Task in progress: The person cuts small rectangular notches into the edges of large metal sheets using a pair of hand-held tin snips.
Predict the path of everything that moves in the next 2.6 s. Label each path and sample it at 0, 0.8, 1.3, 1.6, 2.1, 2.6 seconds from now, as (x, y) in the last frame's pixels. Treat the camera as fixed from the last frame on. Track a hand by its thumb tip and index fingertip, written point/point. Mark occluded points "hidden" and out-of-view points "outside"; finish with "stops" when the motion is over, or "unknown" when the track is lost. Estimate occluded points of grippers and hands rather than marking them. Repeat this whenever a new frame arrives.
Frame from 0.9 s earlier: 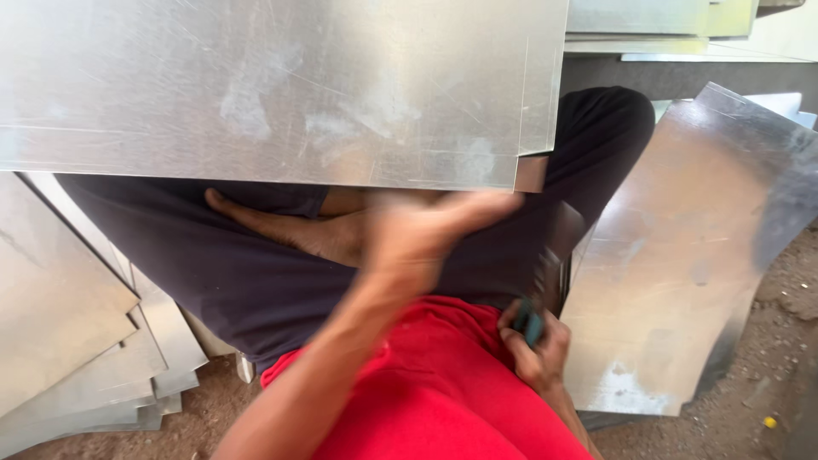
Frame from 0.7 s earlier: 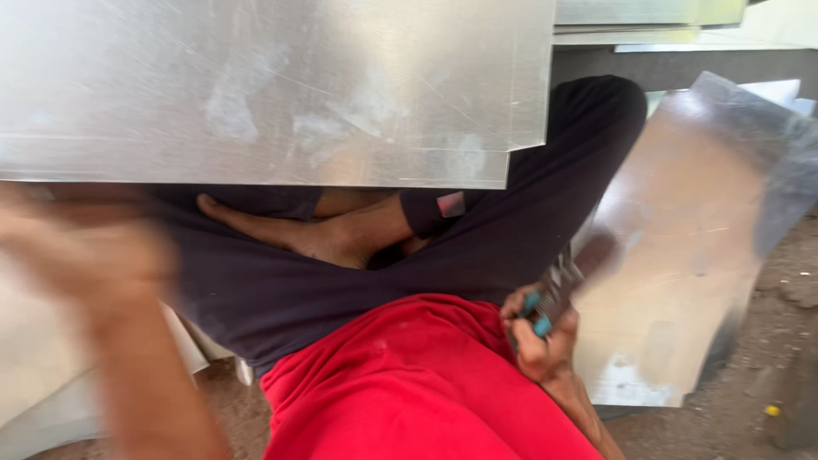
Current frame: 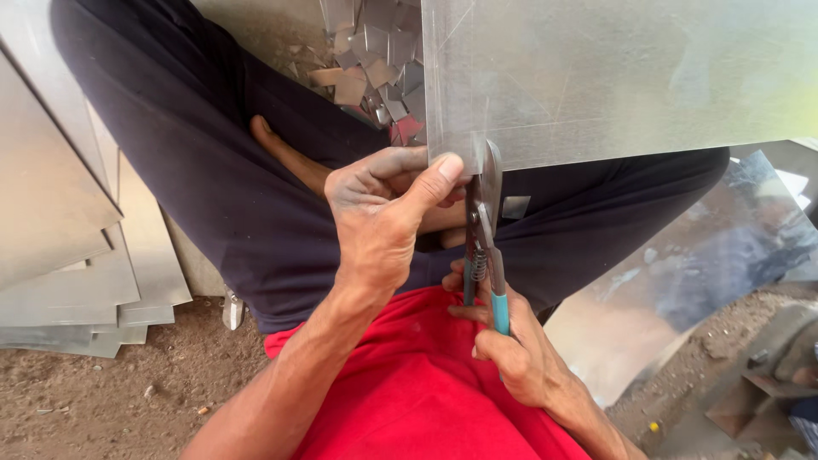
large metal sheet: (626, 74) (647, 89) (464, 56) (468, 57) (460, 31) (400, 6)
tin snips with teal handles: (486, 236) (496, 242) (562, 265) (576, 245) (586, 242) (578, 239)
left hand: (450, 164)/(449, 151) (468, 36)/(455, 101) (608, 157)/(602, 152) (604, 158)/(602, 147) (602, 150)/(587, 143) (402, 138)/(417, 109)
right hand: (488, 346)/(456, 267) (503, 319)/(502, 323) (534, 333)/(519, 269) (548, 309)/(536, 248) (589, 300)/(595, 287) (561, 303)/(559, 289)

